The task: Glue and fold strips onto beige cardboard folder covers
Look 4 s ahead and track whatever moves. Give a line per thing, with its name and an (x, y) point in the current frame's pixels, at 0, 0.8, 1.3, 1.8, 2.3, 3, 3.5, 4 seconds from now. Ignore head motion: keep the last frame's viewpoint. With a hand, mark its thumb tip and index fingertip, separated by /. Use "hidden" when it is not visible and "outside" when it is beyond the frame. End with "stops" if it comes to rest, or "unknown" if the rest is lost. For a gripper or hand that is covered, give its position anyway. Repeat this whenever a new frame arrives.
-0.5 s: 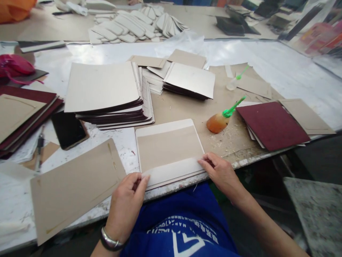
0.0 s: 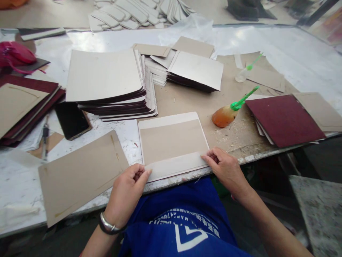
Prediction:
left hand: (152, 169)/(148, 178) (151, 169)/(146, 177) (153, 169)/(147, 177) (154, 170)/(147, 178) (153, 182)/(150, 170) (167, 192)/(166, 171) (167, 191)/(166, 170) (159, 191)/(155, 168)
right hand: (205, 157)/(208, 161) (205, 155)/(208, 160) (205, 155)/(209, 161) (205, 156)/(209, 161) (204, 156)/(208, 157) (176, 191)/(179, 167) (185, 183)/(188, 162) (213, 166)/(211, 151)

